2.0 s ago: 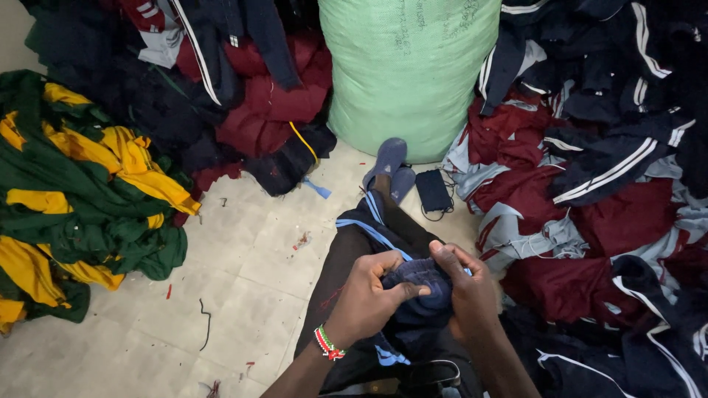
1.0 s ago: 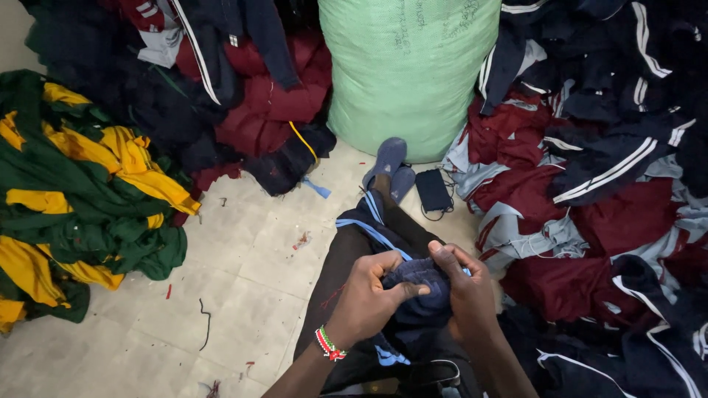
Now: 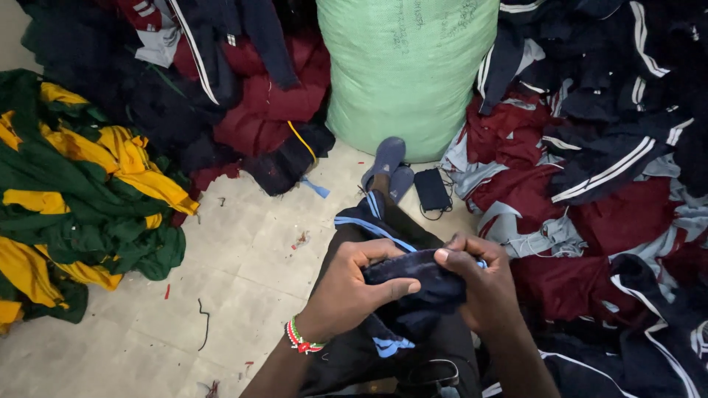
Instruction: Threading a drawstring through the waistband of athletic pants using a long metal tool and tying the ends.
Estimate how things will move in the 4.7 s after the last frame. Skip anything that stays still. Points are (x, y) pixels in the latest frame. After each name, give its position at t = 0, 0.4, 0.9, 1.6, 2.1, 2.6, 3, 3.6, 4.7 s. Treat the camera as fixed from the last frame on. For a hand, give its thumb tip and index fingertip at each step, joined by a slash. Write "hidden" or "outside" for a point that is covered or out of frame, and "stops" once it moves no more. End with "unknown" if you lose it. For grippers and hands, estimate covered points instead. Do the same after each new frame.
navy pants with light blue stripes: (412, 285) (408, 286) (410, 289) (411, 292) (406, 291) (411, 293) (414, 294) (415, 249) (420, 263)
left hand: (411, 290)/(407, 280) (402, 290)/(409, 277) (410, 268)/(410, 279) (418, 267)/(419, 277) (407, 261)/(409, 271) (409, 257)/(416, 264) (417, 263)/(413, 275) (426, 260)/(416, 216) (434, 268)/(408, 241)
right hand: (444, 257)/(445, 265) (451, 251)/(454, 267) (442, 255)/(452, 271) (451, 255)/(457, 260) (434, 252)/(435, 267) (442, 260)/(447, 269) (443, 260)/(445, 267) (443, 245)/(442, 239) (476, 235)/(434, 230)

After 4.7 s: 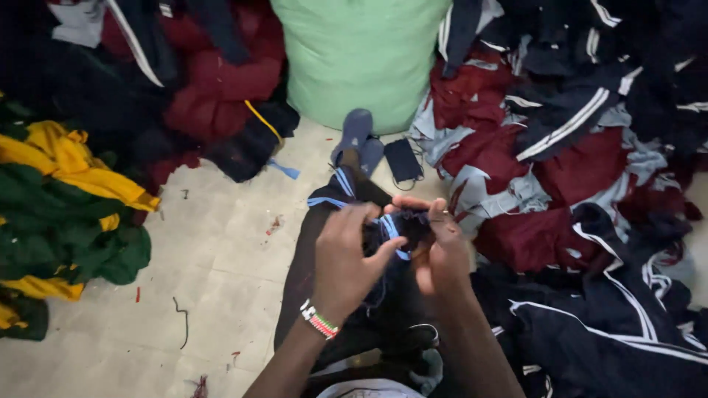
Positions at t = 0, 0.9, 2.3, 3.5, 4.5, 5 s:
navy pants with light blue stripes: (393, 234) (385, 261) (379, 269) (426, 249) (382, 239) (390, 256)
left hand: (406, 237)/(379, 213) (394, 270)/(375, 291) (369, 255)/(380, 231) (416, 237)/(395, 249) (273, 178)/(276, 185) (357, 239)/(375, 267)
right hand: (446, 201)/(406, 200) (443, 202)/(437, 205) (422, 264)/(433, 251) (479, 225)/(539, 233) (515, 293)/(528, 287) (449, 375)/(453, 355)

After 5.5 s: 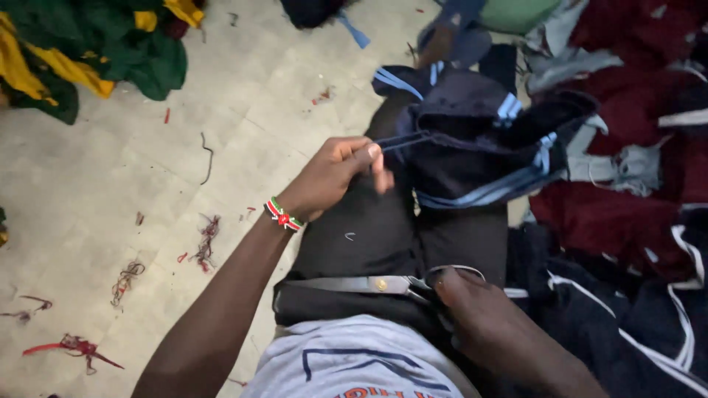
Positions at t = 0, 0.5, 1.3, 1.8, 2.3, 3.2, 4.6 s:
navy pants with light blue stripes: (481, 138) (481, 138) (481, 138) (463, 78) hidden hidden hidden
large tailor's scissors: (398, 285) (433, 215) (415, 251) hidden hidden (400, 262) (400, 262)
long thin metal threading tool: hidden hidden hidden hidden hidden (407, 84) (433, 127)
dark drawstring cord: (400, 140) (380, 123) hidden hidden (423, 109) (423, 136) (438, 145)
left hand: (377, 148)/(375, 176) (321, 148)/(329, 165) (418, 172)/(418, 184) unknown
right hand: (451, 295)/(448, 308) (452, 288)/(460, 239) (445, 260)/(444, 238) (437, 117)/(450, 93) (565, 80)/(563, 71) (440, 116)/(428, 114) (456, 99)/(456, 94)

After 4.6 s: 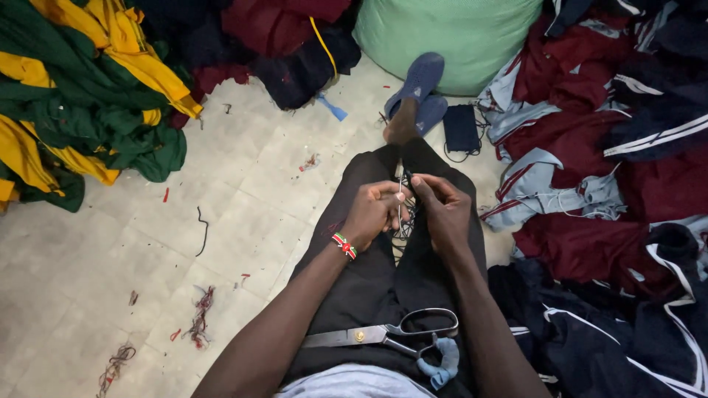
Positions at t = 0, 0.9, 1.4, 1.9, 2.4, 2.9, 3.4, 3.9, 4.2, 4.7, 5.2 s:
long thin metal threading tool: (399, 205) (400, 209) (397, 211) (396, 214) (397, 215) (397, 215) (399, 214) (398, 215) (399, 213) (394, 207) (384, 215)
dark drawstring cord: (404, 221) (405, 221) (404, 221) (404, 222) (405, 223) (405, 223) (406, 223) (405, 223) (406, 223) (402, 229) (499, 228)
left hand: (402, 196)/(408, 194) (406, 201)/(413, 198) (405, 199)/(414, 198) (406, 200)/(413, 199) (406, 203)/(417, 195) (406, 203)/(417, 193) (407, 204)/(416, 203) (406, 203)/(414, 209) (408, 203)/(415, 209) (397, 200)/(398, 189) (384, 196)/(394, 184)
right hand: (413, 182)/(413, 177) (411, 184)/(409, 181) (411, 184)/(408, 185) (411, 186)/(409, 187) (412, 188)/(411, 185) (412, 191)/(412, 189) (411, 191)/(407, 184) (413, 190)/(410, 189) (411, 190)/(410, 186) (405, 187)/(401, 188) (416, 201)/(414, 196)

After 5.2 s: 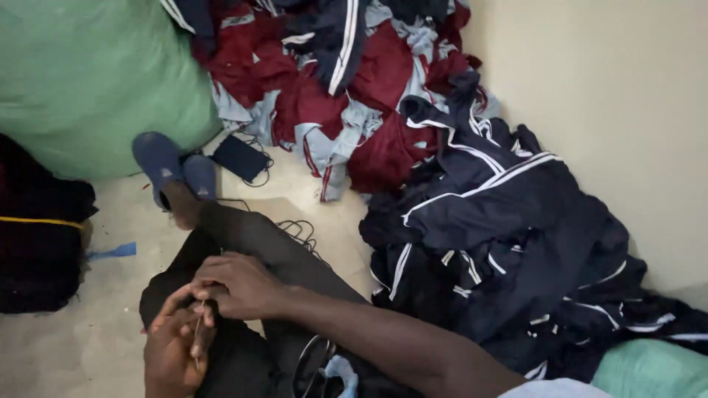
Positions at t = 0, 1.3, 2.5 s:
long thin metal threading tool: (200, 329) (317, 265) hidden
dark drawstring cord: (293, 238) (304, 241) (310, 263)
left hand: (189, 311)/(193, 289) (296, 270)/(304, 263) (236, 297)/(239, 296)
right hand: (204, 297)/(199, 295) (340, 257)/(322, 269) (372, 236)/(376, 237)

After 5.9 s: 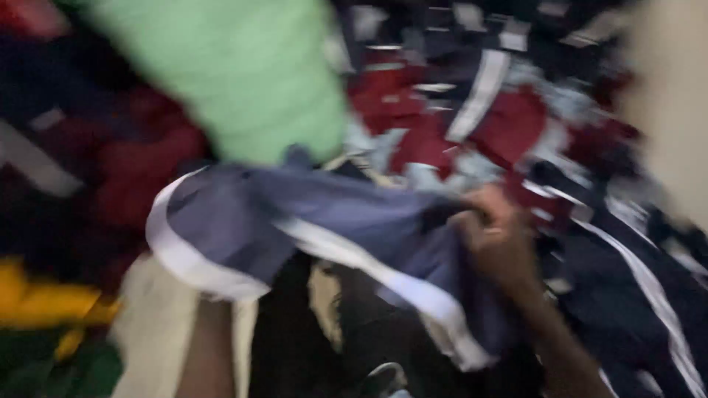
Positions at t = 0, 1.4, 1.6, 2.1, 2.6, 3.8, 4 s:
long thin metal threading tool: hidden hidden hidden (353, 213) (586, 183) (406, 207) (367, 212)
navy pants with white stripes: (343, 238) (331, 284) (335, 294) (330, 312) (89, 249) (342, 282) (333, 273)
left hand: (345, 383)/(335, 350) (276, 317)/(290, 309) (236, 349)/(252, 310) (339, 351)/(313, 279) outside (324, 313)/(308, 279) (345, 323)/(334, 271)
right hand: (462, 221)/(455, 205) (354, 291)/(351, 275) (378, 253)/(386, 246) (356, 282)/(365, 273) (548, 211)/(550, 225) (352, 279)/(369, 264) (359, 270)/(373, 258)

